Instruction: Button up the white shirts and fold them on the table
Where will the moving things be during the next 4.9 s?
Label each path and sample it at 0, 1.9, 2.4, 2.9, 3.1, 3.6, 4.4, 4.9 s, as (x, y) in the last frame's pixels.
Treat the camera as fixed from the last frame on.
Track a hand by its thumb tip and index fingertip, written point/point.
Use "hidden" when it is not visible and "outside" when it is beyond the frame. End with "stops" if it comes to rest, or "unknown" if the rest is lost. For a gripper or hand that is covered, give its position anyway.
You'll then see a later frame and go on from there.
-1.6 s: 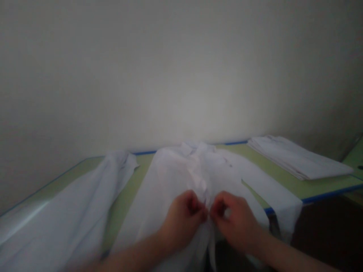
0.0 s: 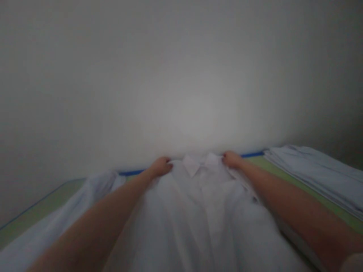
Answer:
white long-sleeved shirt: (207, 219) (217, 232) (216, 230) (218, 240) (217, 252) (195, 239) stops
right hand: (224, 160)/(224, 161) outside/(350, 239) unknown

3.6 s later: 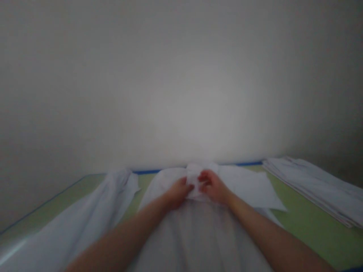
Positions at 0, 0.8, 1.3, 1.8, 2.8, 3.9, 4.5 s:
right hand: (199, 189)/(200, 176) (201, 183)/(203, 188) (202, 186)/(204, 187) (204, 179)/(204, 184) (202, 185)/(202, 185) (203, 192)/(203, 195) (204, 191)/(202, 192)

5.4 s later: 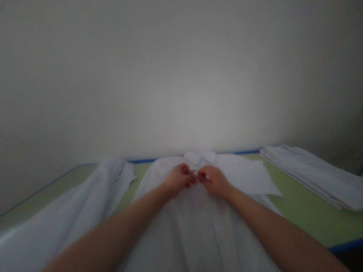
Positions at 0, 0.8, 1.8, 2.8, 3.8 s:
left hand: (197, 177)/(189, 173) (197, 180)/(192, 174) (193, 174)/(189, 175) (195, 179)/(194, 178) (195, 177)/(189, 183)
right hand: (199, 177)/(199, 180) (198, 179)/(198, 180) (204, 186)/(202, 187) (195, 181)/(199, 181) (196, 188)/(199, 188)

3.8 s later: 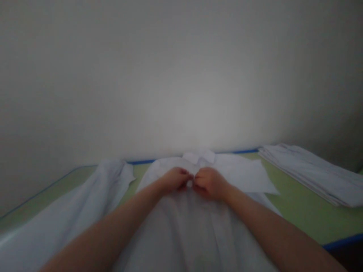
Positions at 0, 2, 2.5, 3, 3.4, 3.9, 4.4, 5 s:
left hand: (194, 177)/(188, 183) (181, 139)/(184, 136) (187, 172)/(180, 172) (201, 162)/(202, 160) (201, 170)/(202, 164) (199, 171)/(201, 165) (196, 164)/(197, 163) (197, 169)/(195, 172)
right hand: (195, 188)/(198, 188) (191, 188)/(199, 156) (212, 156)/(209, 166) (207, 162)/(203, 158) (203, 166)/(199, 162) (200, 169)/(200, 168) (205, 162)/(204, 162) (200, 169)/(200, 173)

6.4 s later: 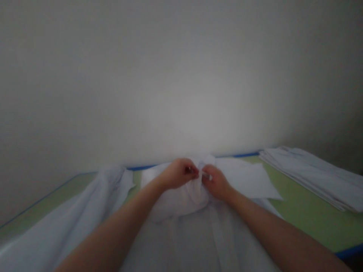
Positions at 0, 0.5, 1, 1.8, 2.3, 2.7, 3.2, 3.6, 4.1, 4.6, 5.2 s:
left hand: (197, 175)/(197, 175) (198, 173)/(198, 174) (196, 176)/(198, 177) (197, 177)/(199, 175) (195, 171)/(196, 173) (195, 171)/(196, 172) (197, 173)/(198, 175) (197, 174)/(198, 179) (199, 179)/(198, 184) (197, 180)/(199, 180) (194, 179)/(195, 173)
right hand: (203, 178)/(200, 174) (203, 175)/(201, 171) (201, 177)/(201, 174) (203, 177)/(199, 176) (203, 173)/(205, 170) (199, 175)/(203, 176) (202, 175)/(204, 178) (202, 176)/(204, 179) (204, 181)/(206, 184) (205, 176)/(203, 174) (202, 178)/(202, 173)

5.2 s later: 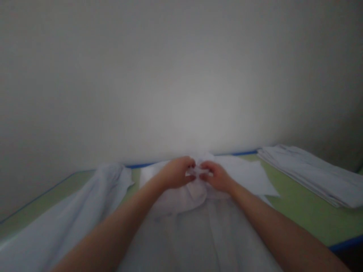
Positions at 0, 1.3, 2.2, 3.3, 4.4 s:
white long-sleeved shirt: (197, 217) (197, 219) (198, 219) (200, 220) (202, 205)
left hand: (193, 177)/(194, 170) (198, 173)/(197, 164) (170, 176)/(165, 177) (163, 170)/(161, 168) (201, 162)/(199, 168)
right hand: (201, 176)/(201, 171) (201, 181)/(201, 158) (220, 175)/(223, 179) (232, 180)/(224, 174) (216, 160)/(215, 160)

